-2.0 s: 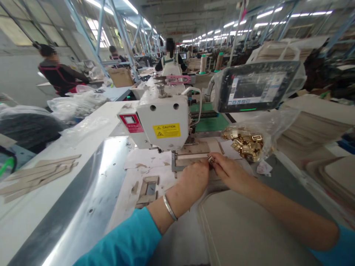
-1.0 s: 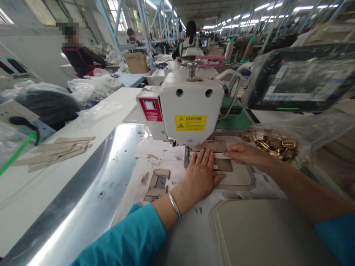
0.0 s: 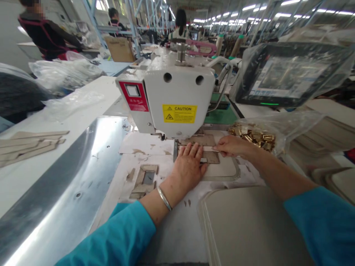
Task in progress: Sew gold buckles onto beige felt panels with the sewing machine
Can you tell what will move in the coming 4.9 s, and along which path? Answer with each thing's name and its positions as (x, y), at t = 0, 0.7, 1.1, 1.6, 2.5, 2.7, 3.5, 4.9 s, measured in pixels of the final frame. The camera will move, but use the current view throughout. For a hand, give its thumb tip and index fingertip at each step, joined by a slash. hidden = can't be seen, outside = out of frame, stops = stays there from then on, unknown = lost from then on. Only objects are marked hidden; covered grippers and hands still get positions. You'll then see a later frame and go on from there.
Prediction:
beige felt panel: (219, 161) (219, 161) (219, 161) (219, 161) (219, 161) (219, 161) (192, 160) (216, 158)
narrow beige strap: (204, 149) (206, 148) (206, 148) (199, 148) (200, 148) (201, 148) (176, 148) (199, 145)
gold buckle: (215, 149) (221, 149) (221, 150) (218, 150) (221, 150) (223, 150) (198, 149) (220, 147)
left hand: (207, 163)/(202, 147) (206, 163)/(202, 147) (206, 162)/(202, 147) (209, 163)/(210, 150) (194, 163)/(191, 154) (194, 164)/(191, 155) (169, 162)/(166, 157) (185, 172)/(189, 162)
right hand: (209, 149)/(220, 152) (214, 147)/(220, 145) (214, 147)/(220, 147) (213, 149)/(220, 149) (218, 149)/(219, 150) (218, 149)/(219, 151) (192, 149)/(194, 151) (216, 146)/(217, 145)

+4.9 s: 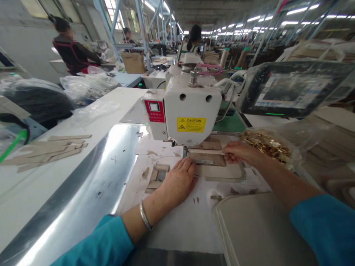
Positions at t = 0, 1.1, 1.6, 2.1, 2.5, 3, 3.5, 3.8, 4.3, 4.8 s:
beige felt panel: (223, 164) (223, 168) (265, 178) outside stops
beige felt panel: (261, 231) outside outside outside (250, 256) (247, 171) (218, 162) stops
left hand: (193, 176)/(197, 167) (251, 217)/(255, 219) (254, 222)/(257, 228) (258, 238)/(250, 222) (224, 203)/(222, 196) (231, 212)/(228, 199) (216, 210)/(203, 182) (217, 211)/(202, 182) (214, 203)/(202, 184) (215, 204)/(205, 182)

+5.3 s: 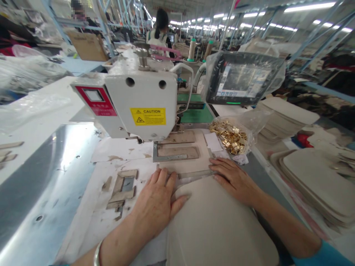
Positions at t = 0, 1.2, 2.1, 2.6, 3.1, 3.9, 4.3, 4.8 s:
beige felt panel: (189, 154) (189, 154) (194, 160) stops
narrow beige strap: hidden hidden hidden hidden hidden (173, 148) (183, 147) (184, 149)
gold buckle: hidden hidden hidden (219, 147) (207, 153) (198, 152) (193, 147) (191, 145)
left hand: (186, 195)/(177, 177) (184, 194)/(177, 178) (86, 181)/(92, 178) unknown
right hand: (216, 175)/(210, 169) (206, 164)/(208, 157) unknown

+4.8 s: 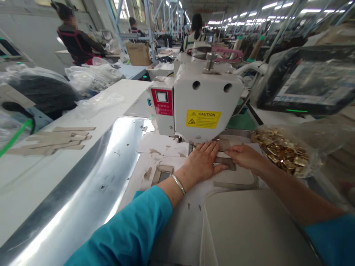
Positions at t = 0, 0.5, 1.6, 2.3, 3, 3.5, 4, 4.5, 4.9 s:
narrow beige strap: (220, 154) (221, 153) (224, 153) (224, 153) (216, 154) (215, 153) (215, 153) (213, 148) (219, 152)
gold buckle: (228, 152) (229, 150) (236, 155) (236, 153) (235, 153) (242, 152) (235, 150) (228, 147) (245, 149)
left hand: (227, 166)/(219, 145) (227, 170)/(222, 146) (227, 171)/(224, 149) (225, 171)/(223, 149) (214, 172)/(204, 152) (211, 170)/(204, 153) (210, 169)/(204, 154) (211, 168)/(208, 154) (220, 171)/(209, 153)
right hand: (225, 151)/(228, 157) (224, 151)/(231, 152) (228, 152)/(237, 152) (228, 154)/(237, 156) (227, 154)/(236, 156) (228, 154)/(236, 156) (229, 153)/(237, 152) (226, 145)/(231, 147) (235, 150)/(242, 154)

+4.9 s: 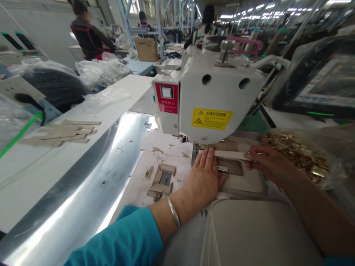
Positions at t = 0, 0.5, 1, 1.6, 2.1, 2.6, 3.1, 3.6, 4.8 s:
gold buckle: (256, 154) (244, 155) (246, 155) (242, 154) (245, 156) (246, 155) (249, 159) (251, 159) (243, 157)
left hand: (226, 175)/(215, 155) (226, 176)/(215, 155) (222, 175)/(211, 156) (221, 174)/(211, 156) (222, 174)/(212, 156) (222, 174)/(212, 156) (222, 174)/(212, 156) (222, 174)/(212, 157) (220, 171)/(214, 154)
right hand: (245, 154)/(253, 159) (239, 157)/(248, 159) (238, 156)/(247, 157) (236, 155)/(248, 158) (237, 157)/(247, 155) (241, 156)/(245, 154) (240, 156)/(245, 154) (242, 157)/(245, 155) (240, 158)/(245, 160)

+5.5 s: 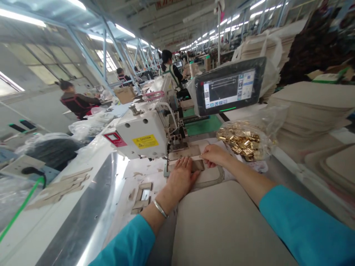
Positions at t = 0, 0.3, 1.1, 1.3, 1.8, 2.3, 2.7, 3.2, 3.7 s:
beige felt panel: (204, 167) (204, 167) (204, 167) (204, 167) (193, 170) (176, 173) (178, 170) (196, 165) (203, 164)
narrow beige strap: (192, 158) (188, 160) (187, 160) (187, 161) (176, 163) (159, 166) (162, 162) (178, 159) (187, 157)
gold buckle: (204, 154) (203, 158) (202, 157) (204, 156) (193, 158) (176, 162) (179, 159) (196, 156) (204, 155)
left hand: (198, 173)/(193, 160) (207, 170)/(201, 158) (181, 175)/(179, 167) (179, 176)/(179, 170) (169, 177)/(166, 173) (152, 179)/(150, 177) (155, 176)/(155, 172) (167, 181)/(170, 173) (174, 183)/(177, 176)
right hand: (201, 159)/(203, 158) (200, 159)/(203, 158) (202, 158)/(203, 158) (204, 157)/(205, 158) (193, 159)/(194, 161) (175, 164)/(177, 164) (179, 159)/(179, 160) (194, 156)/(195, 156) (201, 154)/(202, 154)

